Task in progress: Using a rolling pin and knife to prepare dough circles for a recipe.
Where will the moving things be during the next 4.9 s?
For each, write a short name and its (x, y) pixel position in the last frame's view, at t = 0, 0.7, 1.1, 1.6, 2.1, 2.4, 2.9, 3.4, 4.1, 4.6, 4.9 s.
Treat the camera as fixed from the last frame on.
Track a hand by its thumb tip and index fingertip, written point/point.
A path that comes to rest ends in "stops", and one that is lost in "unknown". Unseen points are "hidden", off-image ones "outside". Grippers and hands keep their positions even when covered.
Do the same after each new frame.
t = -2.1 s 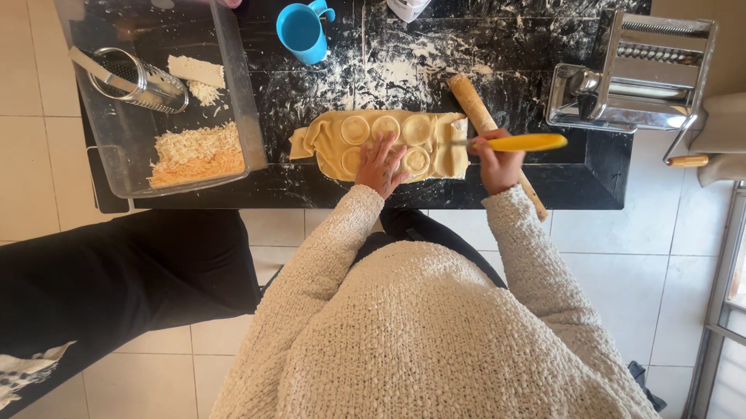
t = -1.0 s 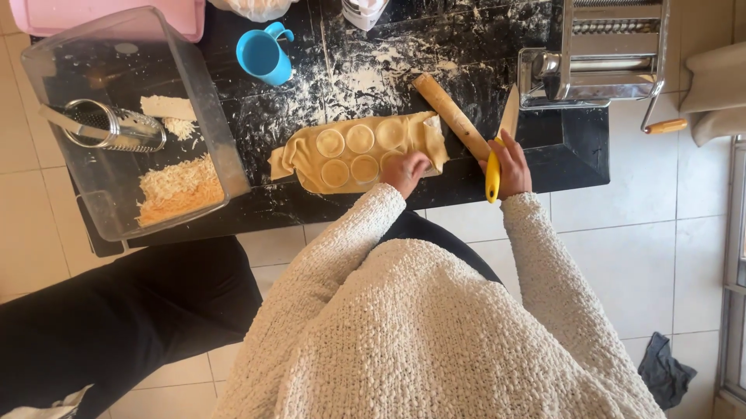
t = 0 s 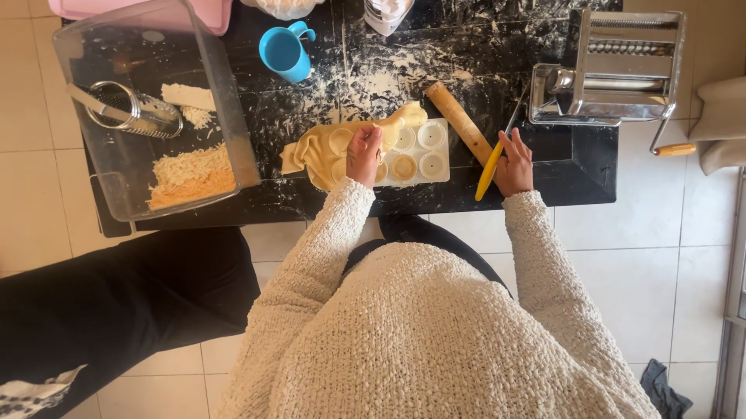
sheet of pale yellow dough: (347, 145) (344, 133) (319, 123) (292, 98) (290, 57) (322, 77) (333, 47) (361, 83) (351, 88) (388, 101) (389, 107)
left hand: (377, 130)/(380, 131) (331, 128)/(334, 127) (287, 130)/(294, 126) (254, 116)/(263, 109) (230, 116)/(233, 106) (255, 87)/(262, 78) (357, 93)/(340, 67) (368, 95)/(341, 62) (310, 55)/(333, 67) (382, 81)/(391, 94) (390, 120)/(374, 105)
right hand: (505, 156)/(502, 132) (503, 135)/(514, 122) (501, 130)/(518, 116) (436, 139)/(458, 101) (299, 103)/(295, 83) (352, 62)/(338, 56) (368, 71)/(349, 63) (367, 80)/(352, 82) (378, 111)/(366, 107) (378, 100)/(381, 85) (415, 77)/(400, 100)

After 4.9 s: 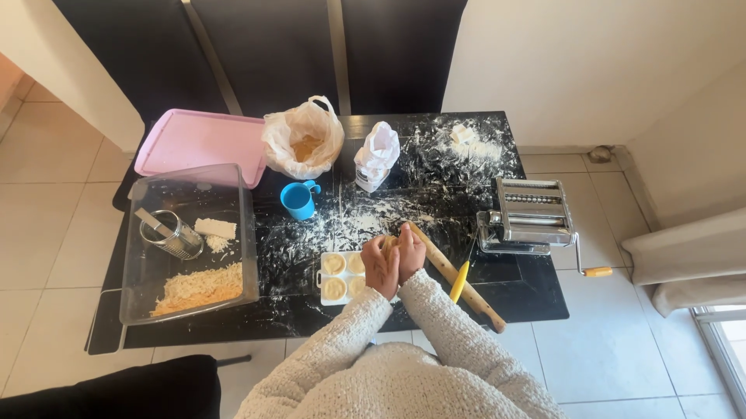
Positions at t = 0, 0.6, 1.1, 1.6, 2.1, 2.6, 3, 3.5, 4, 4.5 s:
sheet of pale yellow dough: (389, 247) (384, 250) (387, 245) (379, 260) (380, 256) (372, 258) (369, 244) (375, 248) (371, 247) (375, 242)
left hand: (393, 247)/(381, 239) (377, 237)/(376, 254) (383, 236)/(381, 240) (378, 246)/(368, 256) (354, 244)/(375, 256) (375, 244)/(370, 254) (349, 227)/(364, 242) (360, 230)/(361, 236) (370, 232)/(369, 247) (362, 226)/(373, 240)
right hand: (407, 225)/(398, 240) (397, 230)/(378, 235) (408, 235)/(396, 240) (390, 240)/(379, 253) (390, 246)/(387, 239) (385, 239)/(382, 249) (399, 232)/(373, 233) (383, 233)/(371, 239) (380, 235)/(372, 243) (379, 227)/(375, 237)

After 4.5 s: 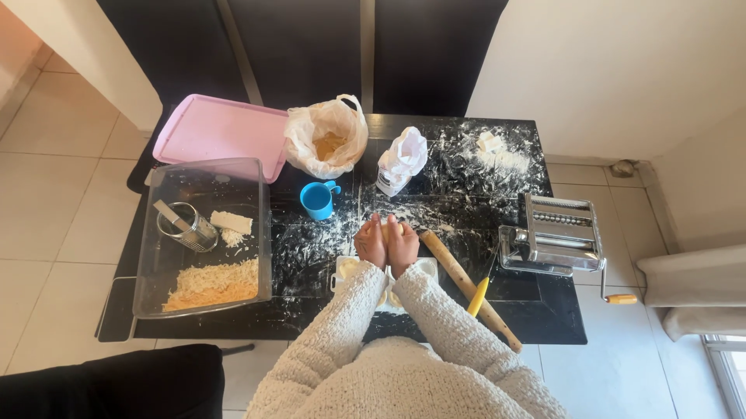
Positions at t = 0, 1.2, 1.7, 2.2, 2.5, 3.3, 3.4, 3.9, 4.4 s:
sheet of pale yellow dough: (387, 234) (382, 241) (371, 255) (366, 246) (352, 205) hidden hidden hidden hidden
bowl wrapped in a white plastic bag: (325, 139) (325, 139) (325, 139) (325, 139) (325, 139) (310, 163) (311, 155) (330, 202) (485, 324)
left hand: (376, 216)/(386, 232) (372, 226)/(382, 237) (368, 238)/(369, 250) (350, 230)/(356, 244) (326, 208)/(323, 215) (311, 222)/(317, 225) (311, 222)/(314, 227) (325, 287)/(323, 290) (412, 341)/(411, 337)
right hand: (393, 219)/(388, 229) (393, 234)/(392, 233) (373, 238)/(370, 252) (373, 231)/(369, 234) (345, 189)/(355, 195) (344, 209)/(346, 203) (351, 212)/(356, 201) (363, 241)/(373, 217) (430, 318)/(426, 314)

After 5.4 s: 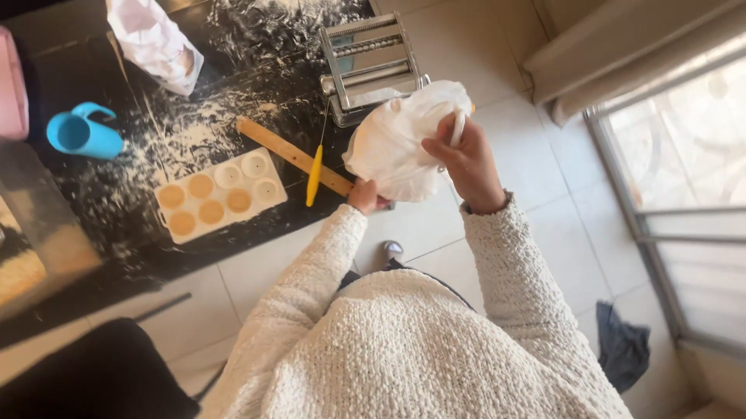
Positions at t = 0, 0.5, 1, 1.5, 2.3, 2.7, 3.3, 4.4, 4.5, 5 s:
bowl wrapped in a white plastic bag: (403, 145) (454, 134) (422, 142) (434, 104) (444, 85) (450, 75) (445, 81) (436, 98) (435, 95) (437, 91)
left hand: (375, 181)/(376, 176) (446, 158)/(411, 120) (408, 142)/(404, 133) (464, 141)/(467, 117) (447, 112)/(438, 70) (449, 100)/(438, 70) (457, 91)/(451, 74) (446, 121)/(426, 57) stops
right hand: (426, 145)/(442, 143) (420, 160)/(430, 162) (450, 147)/(451, 94) (419, 129)/(422, 82) (424, 92)/(427, 73) (433, 97)/(432, 79) (431, 83)/(452, 53) (442, 70)/(449, 57) (444, 69)/(453, 54) (438, 61)/(452, 41)

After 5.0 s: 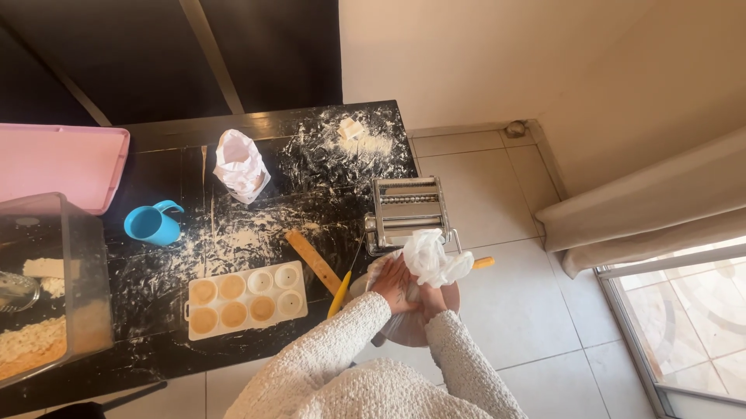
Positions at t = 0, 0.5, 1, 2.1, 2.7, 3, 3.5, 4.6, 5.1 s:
bowl wrapped in a white plastic bag: (413, 293) (412, 296) (408, 293) (409, 309) (414, 316) (412, 317) (409, 324) (405, 305) (396, 313)
left hand: (424, 309)/(414, 257) (419, 299)/(415, 258) (417, 275)/(414, 269) (419, 299)/(419, 286) (422, 308)/(421, 290) (431, 301)/(419, 277) (426, 309)/(417, 283) (405, 274)/(398, 275) (394, 266)/(398, 274)
right hand: (417, 266)/(432, 249) (403, 274)/(411, 257) (403, 270)/(401, 261) (436, 248)/(433, 262) (412, 300)/(411, 289) (419, 314)/(413, 286) (422, 301)/(421, 297) (412, 294)/(408, 291) (402, 294)/(398, 288)

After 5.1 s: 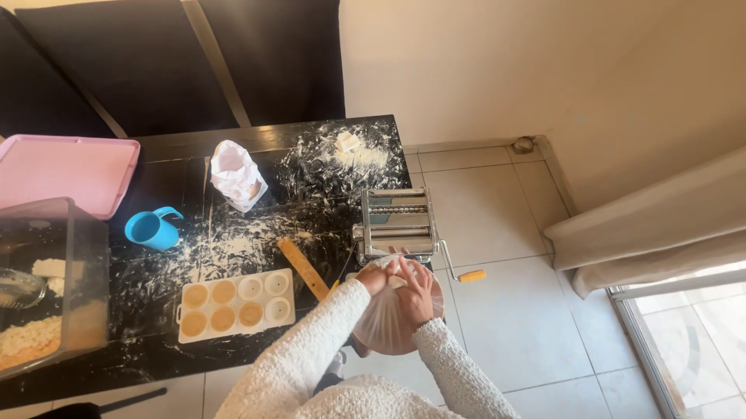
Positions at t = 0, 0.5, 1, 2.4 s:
bowl wrapped in a white plastic bag: (394, 306) (391, 314) (398, 310) (421, 313)
left hand: (393, 260)/(397, 268) (376, 253)/(392, 267) (408, 269)/(411, 271) (427, 295)/(428, 276)
right hand: (400, 288)/(397, 281) (392, 292)/(388, 283) (407, 285)/(407, 288) (434, 290)/(429, 290)

